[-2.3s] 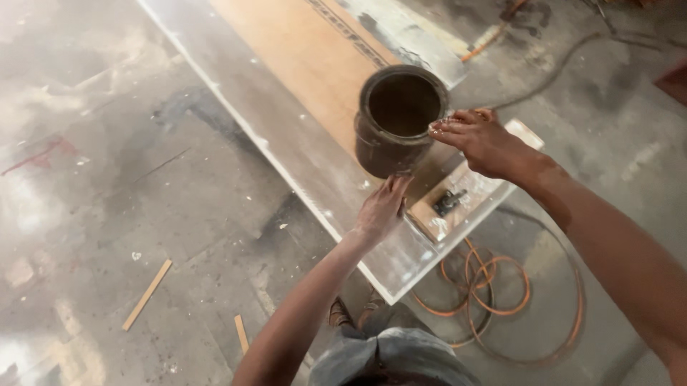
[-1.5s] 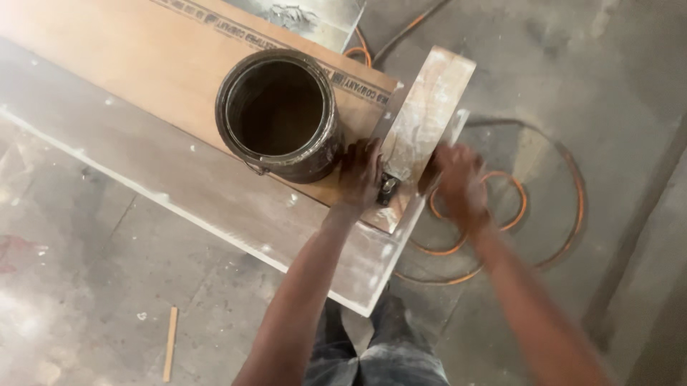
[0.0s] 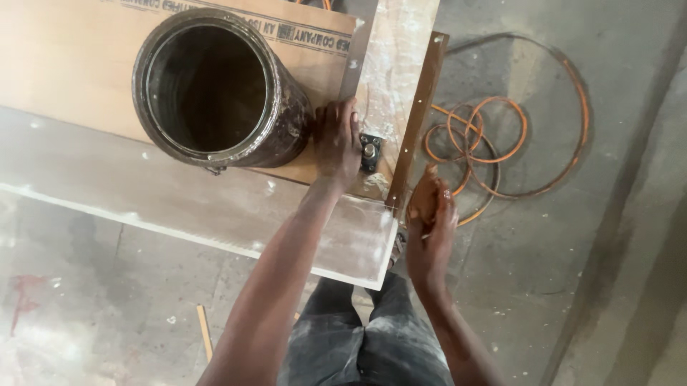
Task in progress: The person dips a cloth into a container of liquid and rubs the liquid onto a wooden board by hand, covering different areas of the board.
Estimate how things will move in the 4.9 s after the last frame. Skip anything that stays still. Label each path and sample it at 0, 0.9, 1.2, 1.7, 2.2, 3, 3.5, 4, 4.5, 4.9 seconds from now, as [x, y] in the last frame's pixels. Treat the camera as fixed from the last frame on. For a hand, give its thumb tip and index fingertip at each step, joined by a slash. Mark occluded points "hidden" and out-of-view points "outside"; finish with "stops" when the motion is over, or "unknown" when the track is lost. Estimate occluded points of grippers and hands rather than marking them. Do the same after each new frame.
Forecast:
brown striped cloth: [425, 197] [405, 85] [413, 49] [396, 98] outside [378, 172] [335, 204] [357, 196] [316, 191] [294, 162]
left hand: [354, 114]/[355, 103] [356, 112]/[353, 94] [355, 118]/[342, 82] [358, 108]/[341, 80] [356, 103]/[345, 78] [337, 134]/[324, 104] [292, 178]/[292, 150] [280, 179]/[291, 155] [257, 185]/[271, 168] [253, 186]/[274, 167]
right hand: [413, 211]/[425, 182] [419, 116]/[401, 84] [417, 79]/[402, 50] [409, 110]/[375, 91] [419, 18]/[396, 5] [389, 187]/[362, 167] [340, 231]/[316, 206] [348, 222]/[339, 190] [316, 209]/[313, 178] [283, 166]/[289, 152]

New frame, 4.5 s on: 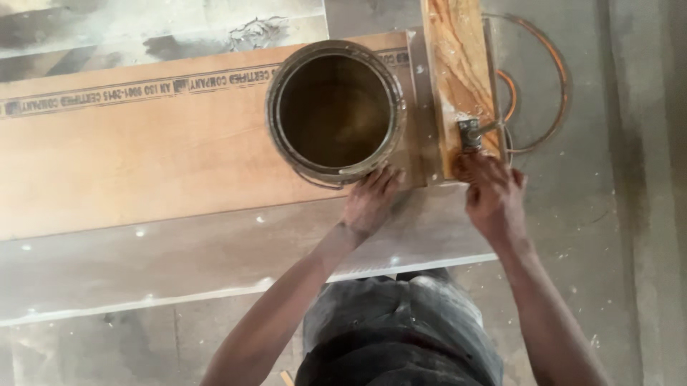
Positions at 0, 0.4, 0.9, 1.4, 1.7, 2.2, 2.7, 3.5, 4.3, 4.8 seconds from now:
brown striped cloth: [472, 166] [438, 151] [434, 99] [502, 122] [466, 101] [511, 108] [444, 190] [428, 190] [436, 110] [419, 164]
left hand: [388, 194]/[399, 172] [380, 197]/[397, 172] [381, 197]/[393, 171] [386, 197]/[397, 171] [390, 196]/[394, 171] [395, 195]/[395, 172] [395, 194]/[399, 172] [379, 191]/[384, 173] [384, 192]/[393, 167] [382, 191]/[394, 162]
right hand: [477, 182]/[467, 156] [427, 159]/[428, 146] [426, 123]/[427, 90] [511, 120]/[513, 105] [456, 103]/[445, 93] [505, 117]/[517, 89] [435, 209]/[430, 182] [447, 182]/[446, 177] [407, 126]/[420, 93] [419, 172]/[415, 153]

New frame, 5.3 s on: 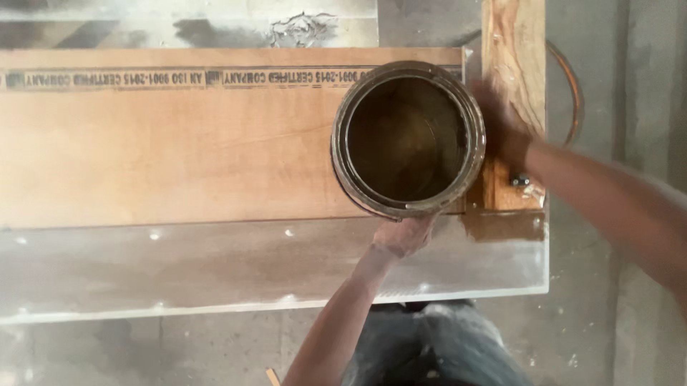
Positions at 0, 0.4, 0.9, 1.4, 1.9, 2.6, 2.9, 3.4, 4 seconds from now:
open dark brown metal can: [408, 140] [408, 140] [408, 140] [408, 140] [408, 140] [408, 140] [397, 139] [371, 106] [265, 68]
brown striped cloth: [486, 105] [475, 50] [489, 148] [480, 71] [542, 239] [496, 238] [522, 148] [365, 108] [291, 69]
left hand: [432, 225]/[447, 200] [432, 224]/[446, 203] [431, 222]/[448, 203] [427, 218]/[445, 198] [416, 218]/[435, 199] [371, 221]/[368, 206] [327, 174]/[320, 163] [293, 99]/[299, 98] [193, 58]/[202, 59]
right hand: [454, 130]/[454, 108] [470, 82]/[460, 62] [469, 160]/[453, 144] [487, 93]/[479, 89] [535, 249]/[538, 223] [530, 234]/[525, 206] [539, 173]/[532, 99] [365, 102]/[350, 90] [284, 46]/[273, 30]

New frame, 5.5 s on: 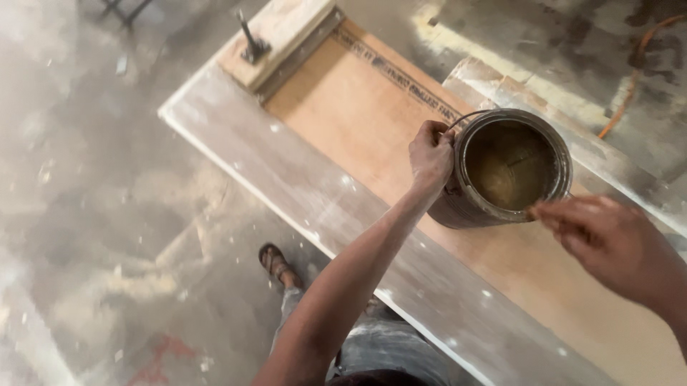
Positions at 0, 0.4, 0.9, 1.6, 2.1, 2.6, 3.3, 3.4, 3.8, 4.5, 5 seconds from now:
open dark brown metal can: [500, 168] [470, 159] [438, 157] [435, 168] [432, 167] [431, 161] [431, 162] [431, 162] [431, 163] [425, 161] [425, 160]
brown striped cloth: [564, 220] [482, 200] [457, 176] [435, 192] [457, 179] [459, 178] [427, 207] [420, 181] [377, 215] [466, 235] [465, 277]
left hand: [451, 130]/[448, 131] [438, 117]/[435, 119] [428, 113]/[427, 112] [420, 131]/[419, 126] [421, 130]/[420, 125] [420, 128]/[421, 123] [419, 129]/[419, 124] [418, 130]/[419, 124] [418, 129]/[418, 124] stops
right hand: [549, 231]/[532, 209] [488, 209]/[468, 180] [454, 176]/[453, 168] [429, 183]/[427, 181] [443, 173]/[454, 170] [453, 171]/[452, 170] [420, 215]/[420, 197] [407, 193]/[416, 165] [364, 190]/[397, 165] [440, 234]/[455, 226] [456, 243]/[480, 230]

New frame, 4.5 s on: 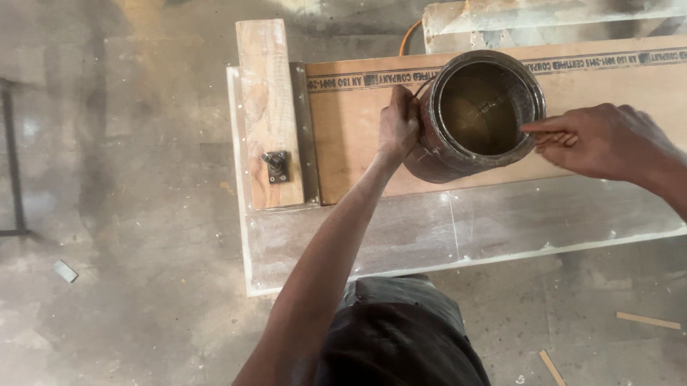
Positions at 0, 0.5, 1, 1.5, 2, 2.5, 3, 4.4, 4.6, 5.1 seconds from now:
open dark brown metal can: [476, 116] [479, 115] [480, 114] [478, 113] [472, 112] [471, 111] [473, 110] [373, 191] stops
brown striped cloth: [556, 139] [588, 168] [573, 169] [556, 167] [497, 112] [470, 124] [496, 143] [242, 267] [172, 249] [225, 170]
left hand: [414, 100]/[410, 95] [415, 99]/[411, 96] [416, 100]/[413, 98] [413, 114]/[408, 113] [411, 113]/[406, 115] [409, 115]/[403, 115] [411, 114]/[404, 114] [198, 195]/[187, 171] [169, 181]/[172, 160] [150, 182]/[155, 165]
right hand: [537, 157]/[533, 141] [564, 152]/[550, 127] [562, 164]/[546, 124] [540, 162]/[511, 138] [498, 137]/[489, 105] [462, 120]/[458, 118] [500, 144]/[479, 133] [233, 279]/[256, 240] [178, 266]/[185, 234] [210, 175]/[216, 154]

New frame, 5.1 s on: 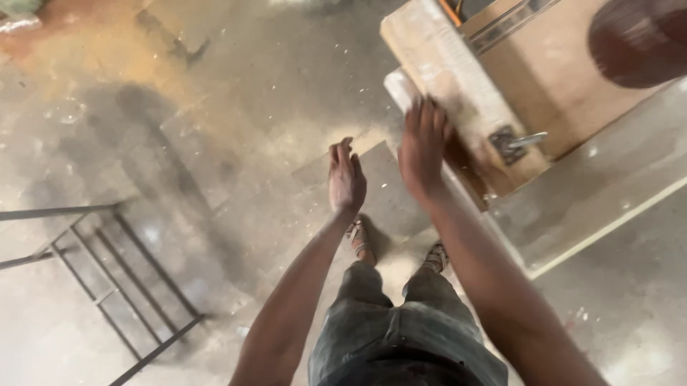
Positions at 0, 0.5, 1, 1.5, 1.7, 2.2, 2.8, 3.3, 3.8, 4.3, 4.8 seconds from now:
brown striped cloth: [432, 113] [486, 175] [459, 128] [464, 98] [510, 177] [415, 81] [516, 215] [483, 219] [538, 230] [534, 215] [506, 232]
left hand: [352, 159]/[350, 141] [358, 158]/[356, 140] [400, 146]/[401, 128] [369, 161]/[374, 140] [371, 163]/[380, 139] [376, 188]/[383, 163] [382, 201]/[400, 177] [407, 212]/[435, 193] [414, 218]/[442, 201] [455, 234]/[485, 215] [463, 211]/[474, 195]
right hand: [414, 126]/[417, 100] [481, 197]/[474, 169] [448, 142]/[445, 115] [468, 138]/[461, 112] [503, 200]/[482, 174] [420, 105]/[416, 92] [516, 227]/[489, 207] [479, 239]/[469, 213] [540, 248]/[537, 223] [532, 214]/[539, 198] [521, 226]/[512, 214]

